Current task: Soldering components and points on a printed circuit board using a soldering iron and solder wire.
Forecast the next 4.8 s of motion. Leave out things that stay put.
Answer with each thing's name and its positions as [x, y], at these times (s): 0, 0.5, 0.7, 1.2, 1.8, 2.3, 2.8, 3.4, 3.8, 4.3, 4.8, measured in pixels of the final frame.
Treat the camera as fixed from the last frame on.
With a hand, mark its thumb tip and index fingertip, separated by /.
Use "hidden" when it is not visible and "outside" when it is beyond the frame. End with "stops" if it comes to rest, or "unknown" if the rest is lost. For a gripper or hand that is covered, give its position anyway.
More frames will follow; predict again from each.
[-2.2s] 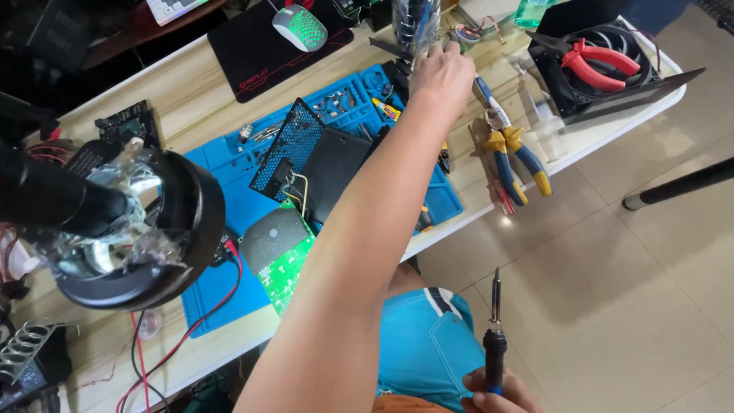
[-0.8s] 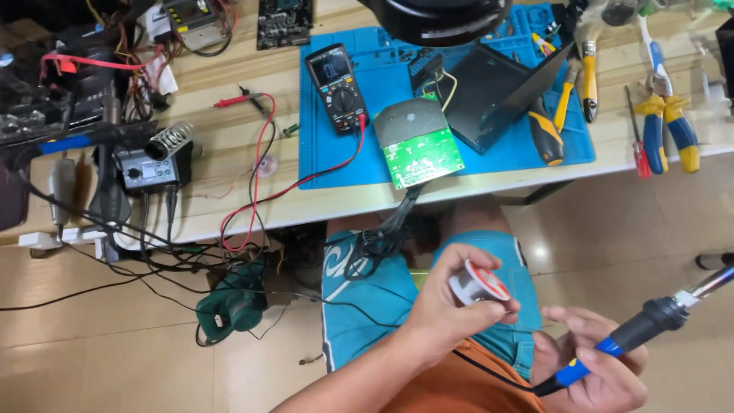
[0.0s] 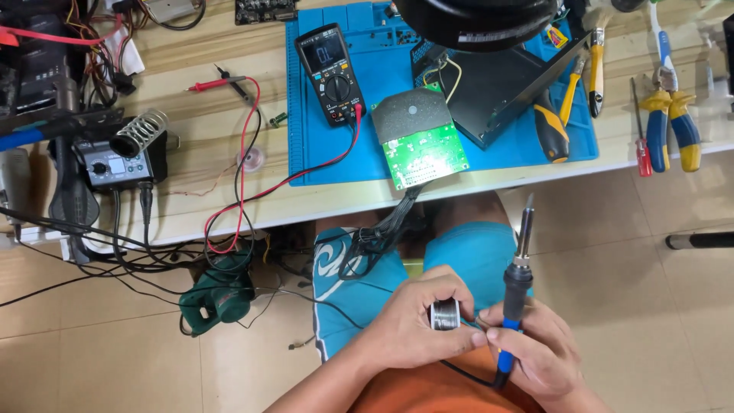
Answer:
blue and black soldering iron: [515, 301] [476, 271] [484, 259] [489, 241] [519, 191] [512, 184] [496, 174] stops
spool of solder wire: [445, 314] [433, 306] [427, 284] [402, 248] [371, 177] [376, 174] [376, 173] [375, 172] [374, 170] stops
left hand: [485, 337]/[470, 319] [459, 305]/[445, 307] [455, 285]/[449, 286] [431, 235]/[430, 247] [388, 165]/[393, 168] [390, 159]/[396, 163] stops
right hand: [485, 331]/[489, 328] [458, 305]/[459, 300] [467, 288]/[469, 288] [473, 277]/[470, 275] [518, 206]/[522, 174] [504, 183]/[508, 170] [485, 173]/[488, 163] [484, 172]/[486, 163] [487, 171]/[488, 162] stops

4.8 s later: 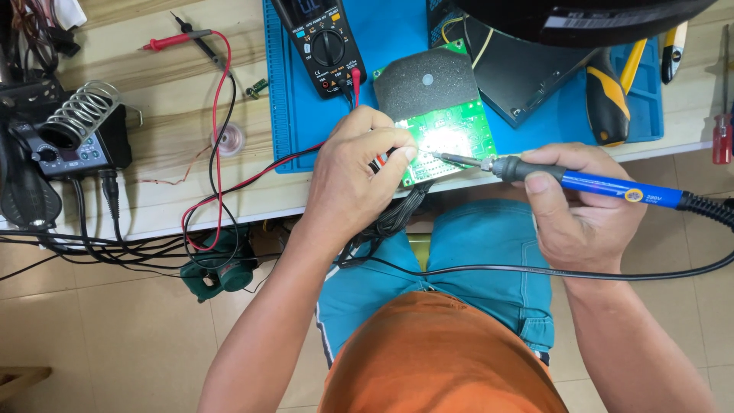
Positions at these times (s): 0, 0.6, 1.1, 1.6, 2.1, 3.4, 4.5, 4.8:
blue and black soldering iron: [546, 174] [547, 172] [548, 172] [547, 172] [548, 170] [547, 173] [553, 174] [591, 200]
spool of solder wire: [378, 162] [378, 160] [380, 159] [379, 158] [376, 156] [380, 158] [378, 156] [359, 159]
left hand: [405, 148]/[414, 155] [406, 147]/[415, 151] [406, 147]/[416, 151] [410, 147]/[419, 151] [402, 147]/[409, 155] [407, 149]/[416, 151] [405, 148]/[411, 152] [388, 146]/[389, 155]
right hand: [536, 172]/[533, 157] [538, 169]/[532, 155] [538, 169]/[533, 155] [539, 169]/[533, 155] [537, 167]/[531, 151] [537, 169]/[531, 155] [542, 168]/[537, 156] [581, 209]/[591, 173]

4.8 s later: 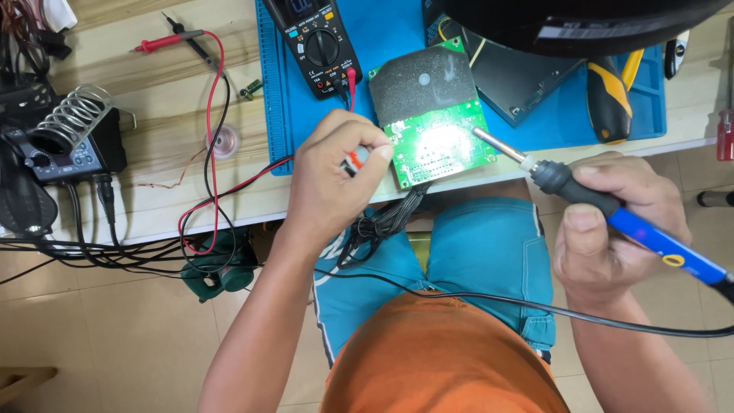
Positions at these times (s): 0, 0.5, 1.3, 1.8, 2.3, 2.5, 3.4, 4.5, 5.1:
blue and black soldering iron: [592, 202] [509, 194] [490, 179] [494, 179] [580, 223] [616, 206] [551, 181] [589, 185] [623, 217]
spool of solder wire: [354, 162] [278, 154] [262, 149] stops
left hand: [384, 148]/[385, 157] [295, 140]/[280, 104] [389, 187]/[376, 152] [416, 163]/[391, 126] [438, 176]/[392, 119] [439, 175]/[391, 118] [440, 174]/[382, 114] stops
right hand: [582, 211]/[593, 174] [488, 177]/[485, 183] [473, 165]/[455, 166] [475, 166]/[458, 169] [557, 246]/[572, 186] [602, 228]/[602, 173] [540, 180]/[532, 161] [581, 187]/[565, 159] [612, 233]/[629, 186]

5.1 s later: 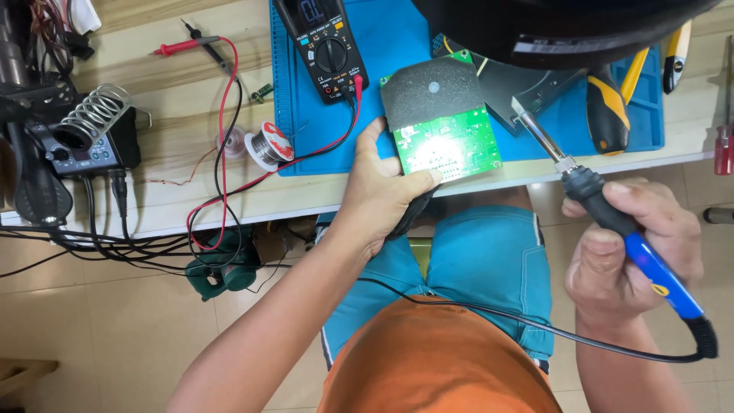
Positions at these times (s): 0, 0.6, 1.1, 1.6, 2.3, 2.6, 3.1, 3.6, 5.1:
blue and black soldering iron: [611, 218] [609, 264] [578, 283] [517, 308] [504, 309] [502, 307] [522, 287] [579, 199] [565, 166]
spool of solder wire: [270, 147] [270, 147] [316, 220] [373, 310] [431, 321] [424, 301] [412, 269] [387, 171] [387, 169]
left hand: [439, 176]/[386, 119] [345, 161]/[335, 133] [292, 139]/[292, 123] [416, 288]/[421, 297] [462, 314]/[454, 308] [458, 299]/[458, 299] [449, 255]/[452, 257] [411, 152]/[419, 158] [416, 151]/[423, 153]
right hand: [599, 233]/[617, 189] [593, 281]/[620, 246] [561, 300]/[577, 276] [483, 307]/[493, 298] [484, 305]/[485, 303] [482, 297]/[482, 299] [494, 281]/[502, 273] [577, 207]/[575, 179] [568, 159]/[550, 150]

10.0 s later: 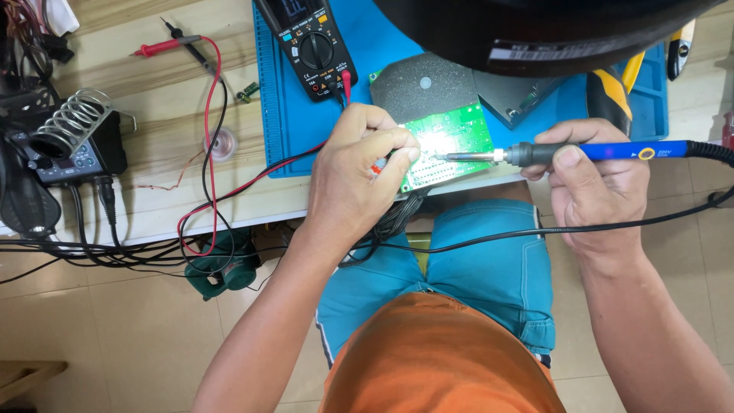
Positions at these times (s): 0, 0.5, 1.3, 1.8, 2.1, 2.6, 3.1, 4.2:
blue and black soldering iron: [560, 153] [560, 155] [561, 157] [565, 211] [550, 207] [550, 196] [548, 196] [581, 194]
right hand: [563, 149]/[544, 138] [562, 151]/[543, 140] [562, 154]/[544, 142] [546, 214]/[540, 202] [533, 211]/[525, 203] [534, 202]/[526, 191] [535, 202]/[526, 193] [564, 204]/[555, 184]

